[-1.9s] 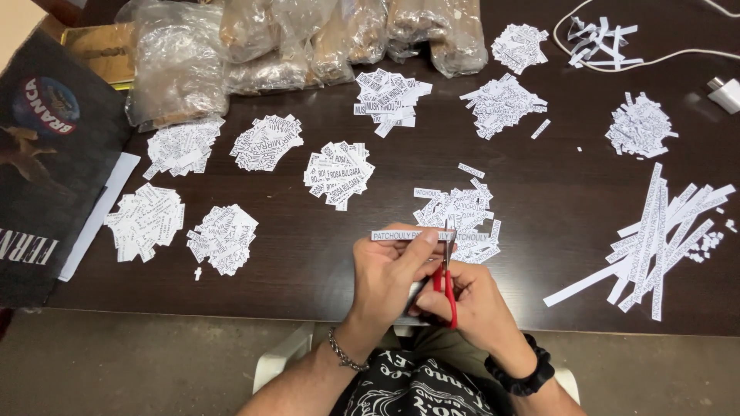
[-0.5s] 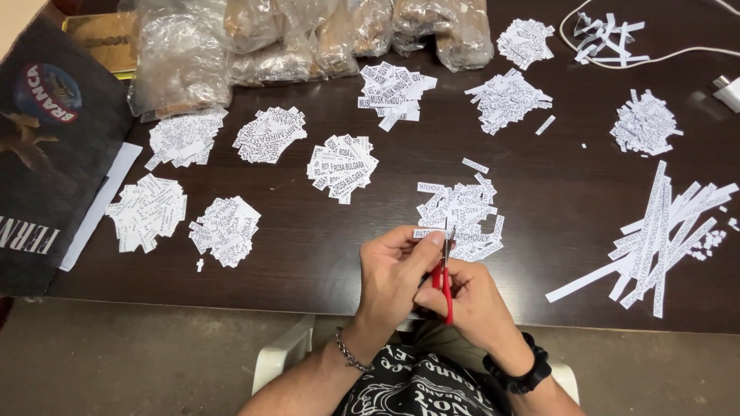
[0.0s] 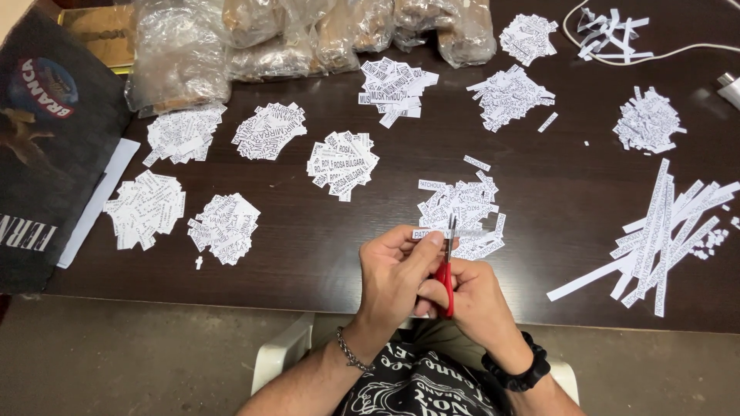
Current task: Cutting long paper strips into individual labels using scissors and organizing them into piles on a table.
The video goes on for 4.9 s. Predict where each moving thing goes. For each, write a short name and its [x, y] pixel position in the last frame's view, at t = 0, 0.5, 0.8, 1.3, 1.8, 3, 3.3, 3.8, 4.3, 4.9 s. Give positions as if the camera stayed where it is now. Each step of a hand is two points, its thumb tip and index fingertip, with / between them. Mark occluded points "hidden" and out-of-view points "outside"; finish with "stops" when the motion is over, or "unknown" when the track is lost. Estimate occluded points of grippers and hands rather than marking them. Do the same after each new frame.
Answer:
red-handled scissors: [447, 270] [530, 367] [656, 397] [560, 353] [581, 306] [474, 284] [471, 281] [536, 253] [456, 280] [456, 275]
short printed paper strip: [432, 233] [412, 252] [412, 252] [412, 252] [412, 252] hidden hidden hidden hidden hidden
long printed paper strip: [605, 270] [605, 270] [618, 277] [482, 319] [447, 240] [437, 248] [416, 240] [416, 247] [415, 239] [404, 242]
left hand: [438, 234]/[433, 260] [515, 321]/[472, 318] [555, 320]/[554, 319] [461, 311]/[465, 310] [394, 292]/[384, 283] [462, 253]/[471, 273] [455, 245]/[462, 281] [442, 248]/[449, 240] [449, 239]/[455, 234] [450, 242]/[455, 250]
right hand: [417, 283]/[422, 297] [511, 401]/[490, 401] [580, 385]/[584, 346] [514, 341]/[522, 331] [506, 305]/[522, 290] [439, 305]/[438, 297] [438, 295]/[432, 299] [481, 253]/[492, 240] [421, 306]/[419, 294] [425, 292]/[422, 295]

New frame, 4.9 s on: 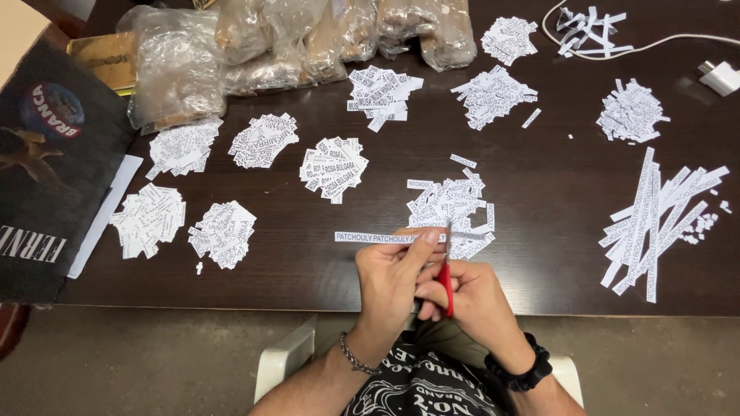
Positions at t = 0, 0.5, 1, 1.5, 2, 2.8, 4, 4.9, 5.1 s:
red-handled scissors: [446, 268] [520, 245] [448, 280] [446, 269] [513, 245] [445, 278] [672, 367] [591, 328] [593, 307]
long printed paper strip: [393, 238] [418, 249] [414, 227] [427, 234] [429, 245] [443, 231] hidden hidden hidden
long printed paper strip: hidden hidden [634, 227] [634, 227] [634, 227] [634, 227] [620, 296] [533, 285] [475, 268]
left hand: [435, 234]/[442, 243] [442, 248]/[447, 236] [428, 221]/[441, 225] [443, 230]/[428, 282] [449, 245]/[454, 235] [433, 230]/[440, 227] [587, 336]/[580, 310] [473, 277]/[463, 267] [384, 246]/[363, 241]
right hand: [417, 286]/[414, 290] [463, 243]/[473, 230] [418, 311]/[415, 288] [417, 293]/[434, 299] [455, 245]/[456, 254] [415, 307]/[413, 287] [682, 415]/[595, 370] [539, 318]/[535, 308] [526, 298]/[534, 301]

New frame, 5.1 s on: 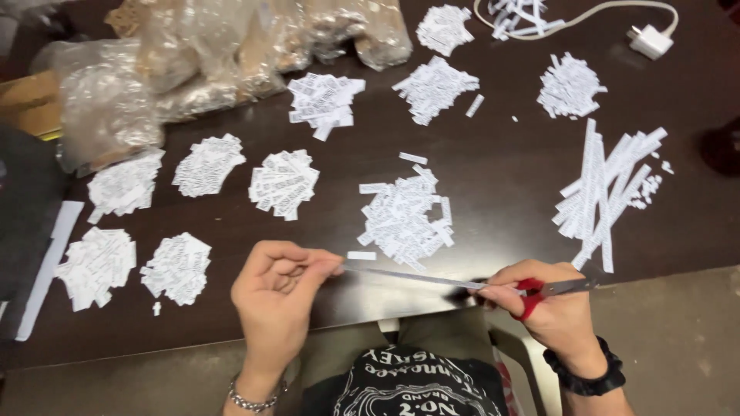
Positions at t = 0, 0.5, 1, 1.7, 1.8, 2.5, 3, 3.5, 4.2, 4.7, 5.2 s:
red-handled scissors: [543, 290] [473, 252] [405, 279] [415, 271] [440, 263] [394, 284] [401, 271] [458, 238] [394, 275] [400, 270] [464, 239]
long printed paper strip: [410, 276] [336, 266] [332, 252] [307, 257] [310, 257] [318, 242] [337, 250] [350, 259] [353, 248] [340, 252] [369, 257]
left hand: [330, 262]/[307, 260] [368, 259]/[380, 276] [378, 242]/[390, 258] [371, 244]/[397, 265] [375, 246]/[394, 240] [351, 234]/[366, 248] [370, 243]/[385, 248] [380, 254]/[392, 244] [372, 242]/[383, 245] [370, 242]/[380, 244] [382, 251]/[386, 255]
right hand: [481, 290]/[489, 292] [420, 266]/[425, 267] [371, 316]/[379, 301] [386, 288]/[385, 291] [406, 264]/[400, 264] [370, 321]/[367, 299] [377, 300]/[362, 294] [403, 247]/[408, 249] [363, 304]/[364, 297] [372, 292]/[372, 298] [419, 243]/[427, 231]

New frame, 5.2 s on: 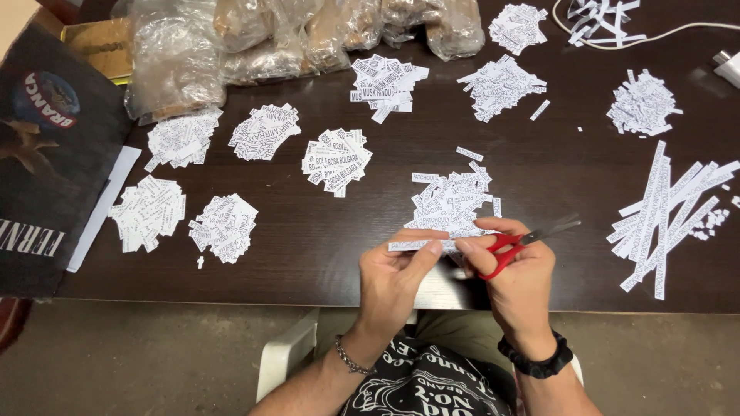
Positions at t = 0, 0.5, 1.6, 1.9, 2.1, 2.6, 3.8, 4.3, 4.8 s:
red-handled scissors: [520, 243] [444, 275] [580, 349] outside [723, 398] [624, 329] [557, 263] [458, 274] [465, 268]
long printed paper strip: [434, 245] [439, 229] hidden hidden hidden hidden hidden hidden hidden
long printed paper strip: [668, 244] [668, 244] [668, 244] [690, 245] [692, 257] [607, 301] [393, 231] [408, 243] [391, 240]
left hand: [444, 242]/[445, 246] [432, 228]/[437, 226] [533, 324]/[480, 319] [602, 353]/[644, 311] [618, 314]/[618, 311] [619, 303]/[634, 316] [430, 210]/[430, 224] [450, 233]/[449, 241] [450, 227]/[449, 239]
right hand: [472, 241]/[481, 230] [413, 305]/[409, 288] [612, 377]/[537, 383] outside/[650, 397] [652, 401]/[678, 330] [596, 314]/[599, 301] [517, 266]/[499, 263] [429, 304]/[427, 283] [432, 287]/[432, 287]

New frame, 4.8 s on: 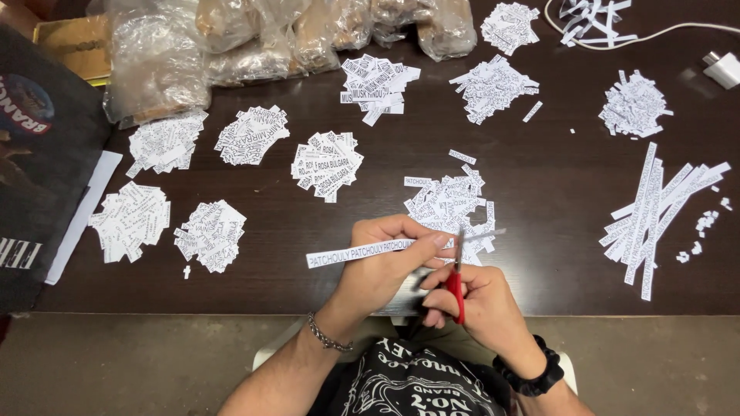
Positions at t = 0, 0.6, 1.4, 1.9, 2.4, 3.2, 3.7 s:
red-handled scissors: [457, 275] [540, 240] [452, 273] [517, 249] [457, 280] [520, 249] [463, 275]
long printed paper strip: [382, 248] [411, 244] [417, 246] [427, 257] [427, 232] [441, 254] [440, 226]
left hand: [442, 236]/[441, 247] [428, 239]/[435, 242] [443, 238]/[443, 247] [450, 253]/[451, 260] [429, 226]/[437, 228] [451, 251]/[453, 260] [427, 225]/[432, 224]
right hand: [424, 294]/[424, 294] [482, 237]/[486, 248] [421, 299]/[419, 287] [457, 253]/[454, 261] [428, 309]/[423, 288] [457, 251]/[457, 264] [434, 308]/[426, 297]

